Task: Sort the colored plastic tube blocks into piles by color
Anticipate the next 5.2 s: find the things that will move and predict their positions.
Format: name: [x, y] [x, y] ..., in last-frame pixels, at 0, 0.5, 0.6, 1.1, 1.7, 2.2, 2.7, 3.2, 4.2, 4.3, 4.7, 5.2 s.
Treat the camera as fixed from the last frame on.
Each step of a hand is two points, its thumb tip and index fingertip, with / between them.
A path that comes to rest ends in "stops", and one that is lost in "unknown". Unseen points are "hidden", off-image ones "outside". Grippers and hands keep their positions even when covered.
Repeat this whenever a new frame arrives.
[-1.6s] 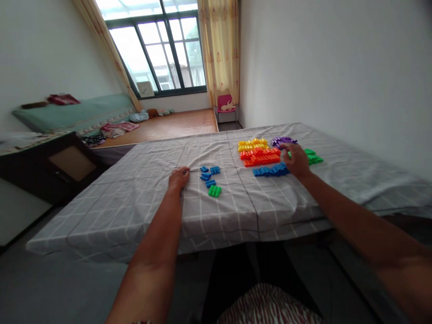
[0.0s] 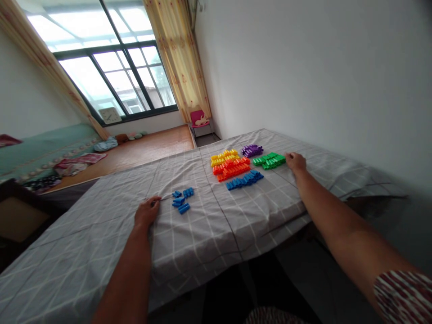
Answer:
blue tube block: [188, 192] [188, 192] [188, 192] [190, 195] [199, 201] [228, 183] hidden hidden hidden hidden hidden hidden
blue tube block: [184, 208] [184, 208] [184, 208] [184, 208] [184, 208] [184, 208] [184, 208] [195, 209] hidden hidden hidden hidden
blue tube block: [178, 202] [178, 202] [178, 202] [178, 202] [178, 202] [178, 202] [178, 202] [178, 202] [178, 202] [178, 202] [177, 205] [214, 188]
right hand: [286, 155]/[286, 158] [274, 150]/[270, 147] [248, 157]/[243, 153] [191, 196]/[186, 195] [203, 206]/[195, 200] [228, 189]/[226, 183] [191, 208]/[189, 202] [198, 213]/[190, 209] [237, 181]/[231, 173] [223, 184]/[217, 179] [182, 206]/[171, 209] [217, 193]/[211, 185]

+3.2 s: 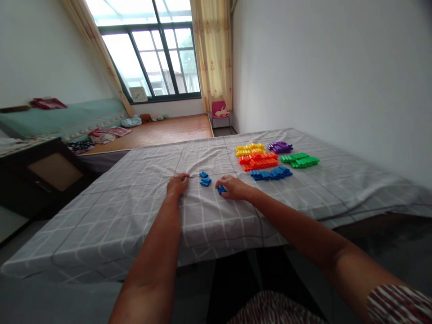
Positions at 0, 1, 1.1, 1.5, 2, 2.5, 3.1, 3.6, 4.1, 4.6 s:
blue tube block: [205, 182] [205, 182] [205, 182] [204, 183] [243, 173] hidden hidden hidden hidden hidden
blue tube block: [203, 175] [203, 175] [203, 175] [203, 175] [203, 175] [203, 175] [203, 175] [201, 175] [260, 165] hidden
right hand: [224, 193]/[217, 188] [266, 171]/[260, 162] [253, 171]/[247, 166] [209, 185]/[199, 185] [246, 178]/[240, 170] [279, 172]/[271, 162] [253, 168]/[248, 165] [204, 180]/[198, 177] [259, 170]/[254, 160] [268, 166]/[263, 161]

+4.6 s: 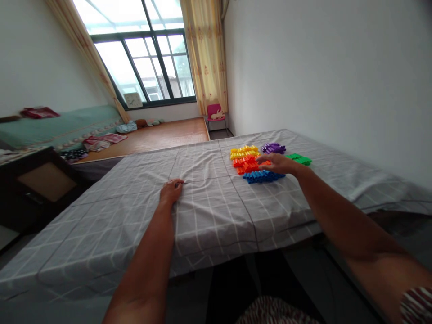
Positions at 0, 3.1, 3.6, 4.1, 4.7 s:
left hand: [180, 184]/[183, 182] [224, 172]/[225, 170] stops

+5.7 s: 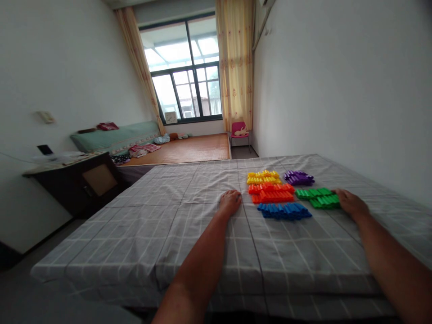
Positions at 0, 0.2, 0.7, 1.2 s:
left hand: [241, 198]/[242, 194] [241, 198]/[242, 194] [241, 197]/[241, 193] [263, 205]/[260, 196]
right hand: [337, 190]/[332, 192] [337, 190]/[332, 192] [331, 191]/[329, 191] [329, 210]/[320, 185]

